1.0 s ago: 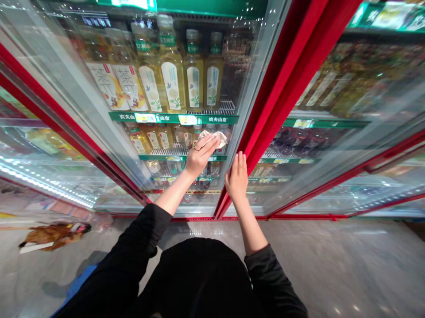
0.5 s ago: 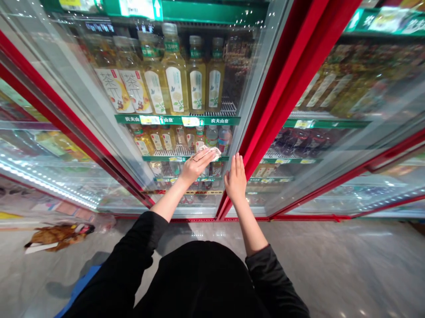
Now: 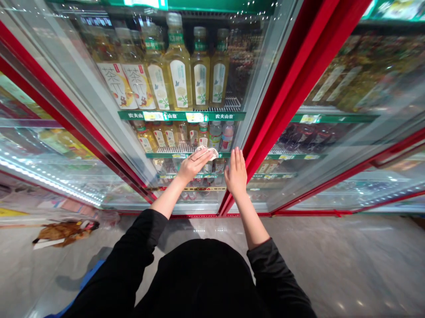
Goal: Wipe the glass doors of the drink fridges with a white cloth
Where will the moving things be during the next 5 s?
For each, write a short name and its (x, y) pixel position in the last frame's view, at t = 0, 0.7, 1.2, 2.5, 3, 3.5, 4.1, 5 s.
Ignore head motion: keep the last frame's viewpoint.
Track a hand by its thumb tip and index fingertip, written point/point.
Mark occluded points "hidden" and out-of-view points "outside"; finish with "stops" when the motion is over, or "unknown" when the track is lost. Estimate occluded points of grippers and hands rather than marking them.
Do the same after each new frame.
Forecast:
white cloth: (209, 154) (192, 142) (186, 151) (164, 142) (162, 150) (159, 142) (134, 138) (108, 138)
left hand: (204, 159)/(212, 155) (188, 151)/(197, 144) (180, 158)/(189, 152) (158, 152)/(168, 143) (155, 156)/(164, 152) (156, 153)/(165, 148) (135, 149)/(134, 142) (106, 149)/(105, 139)
right hand: (229, 166)/(230, 150) (211, 162)/(208, 146) (207, 161)/(206, 147) (192, 161)/(184, 145) (183, 156)/(178, 138) (173, 158)/(165, 140) (158, 159)/(153, 143) (148, 160)/(142, 142)

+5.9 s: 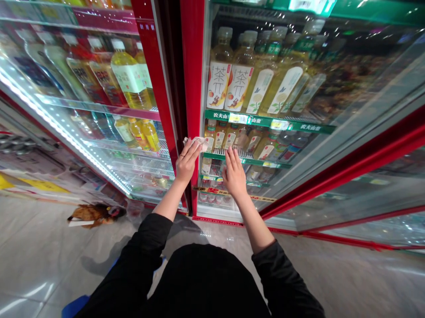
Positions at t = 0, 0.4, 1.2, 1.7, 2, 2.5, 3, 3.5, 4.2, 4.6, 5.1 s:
white cloth: (199, 144) (213, 139) (210, 143) (212, 142) (212, 146) (211, 147) (223, 150) (227, 154) (234, 147) (233, 156) (230, 155)
left hand: (195, 154)/(203, 144) (206, 149)/(215, 138) (193, 148)/(190, 133) (194, 149)/(189, 133) (194, 149)/(189, 133) (197, 150)/(190, 134) (200, 154)/(200, 140) (204, 154)/(205, 144) (202, 155)/(203, 145) (200, 155)/(203, 145) (218, 159)/(222, 147)
right hand: (226, 167)/(222, 148) (226, 163)/(218, 149) (212, 146)/(205, 142) (213, 148)/(208, 142) (214, 150)/(208, 146) (210, 153)/(207, 146) (224, 153)/(222, 148) (230, 156)/(227, 152) (234, 151)/(231, 147) (236, 159)/(231, 155) (234, 159)/(230, 155)

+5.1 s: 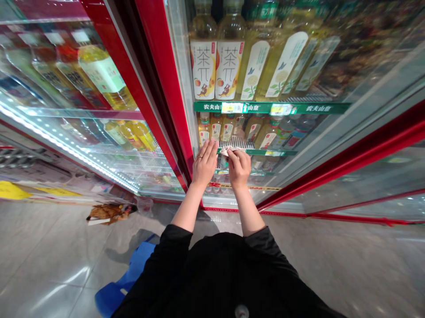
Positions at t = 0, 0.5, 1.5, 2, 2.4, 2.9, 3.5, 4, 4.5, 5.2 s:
white cloth: (226, 151) (235, 151) (252, 144) (273, 141) (273, 152) (276, 154) (283, 153) (289, 155) (292, 152) (314, 151)
left hand: (214, 156)/(218, 142) (223, 156)/(225, 139) (237, 157)/(239, 138) (244, 158)/(241, 140) (249, 159)/(249, 139) (255, 158)/(254, 140) (258, 158)/(256, 140) (272, 161)/(284, 141) (273, 161)/(286, 138) (297, 160)/(322, 137)
right hand: (231, 155)/(227, 150) (239, 155)/(235, 151) (254, 150)/(247, 145) (276, 147)/(269, 142) (278, 156)/(270, 152) (279, 158)/(272, 154) (286, 157)/(280, 152) (291, 157)/(283, 154) (294, 156)/(286, 153) (315, 154)/(305, 151)

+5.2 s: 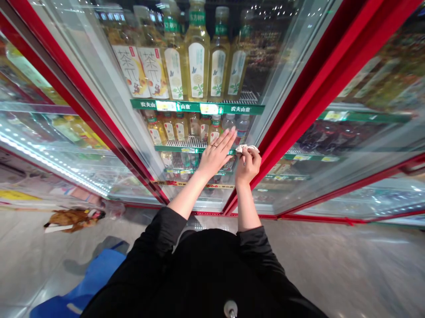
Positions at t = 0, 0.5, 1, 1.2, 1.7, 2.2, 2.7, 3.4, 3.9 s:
white cloth: (245, 148) (251, 143) (256, 142) (251, 150) (247, 155) (244, 155) (239, 156) (250, 152) (247, 146)
left hand: (230, 156)/(235, 133) (227, 155)/(235, 134) (230, 155)/(234, 134) (230, 155)/(234, 134) (228, 155)/(235, 134) (226, 158)/(235, 137) (219, 160)/(225, 140) stops
right hand: (245, 150)/(239, 149) (245, 151)/(244, 144) (254, 148)/(250, 144) (249, 153)/(244, 148) (246, 159)/(241, 155) (246, 158)/(243, 156) (241, 159)/(238, 157) (250, 157)/(246, 153) (246, 154)/(244, 148)

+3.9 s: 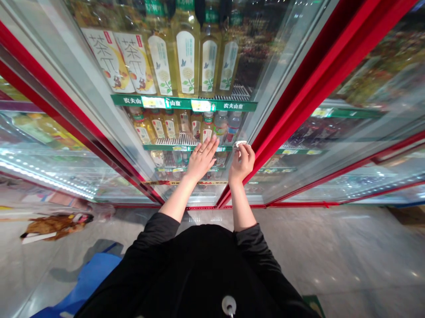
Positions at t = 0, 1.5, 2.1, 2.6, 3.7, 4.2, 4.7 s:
white cloth: (240, 144) (235, 152) (230, 151) (225, 150) (218, 151) (208, 153) (191, 150)
left hand: (213, 158)/(218, 140) (205, 159)/(208, 141) (206, 159)/(206, 139) (204, 160)/(206, 141) (192, 161)/(191, 141) (176, 163)/(171, 145) (166, 161)/(160, 141)
right hand: (239, 151)/(237, 145) (234, 156)/(228, 153) (230, 156)/(225, 152) (225, 155)/(219, 152) (218, 157)/(215, 151) (208, 157)/(206, 151) (191, 155)/(190, 149)

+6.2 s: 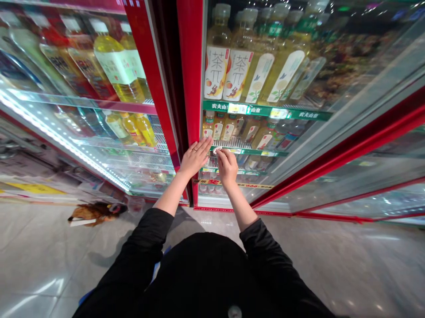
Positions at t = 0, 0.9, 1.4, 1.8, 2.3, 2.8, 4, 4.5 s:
white cloth: (217, 150) (215, 144) (210, 145) (202, 149) (216, 149) (211, 151) (205, 147) (195, 149)
left hand: (206, 156)/(213, 139) (196, 156)/(201, 140) (194, 156)/(199, 140) (192, 157)/(197, 141) (194, 157)/(197, 140) (195, 157)/(195, 141) (190, 161)/(197, 145) (193, 162)/(190, 146)
right hand: (220, 155)/(215, 151) (215, 151)/(212, 145) (211, 151)/(207, 146) (205, 156)/(200, 150) (217, 155)/(213, 149) (213, 157)/(207, 152) (206, 156)/(202, 149) (196, 156)/(190, 151)

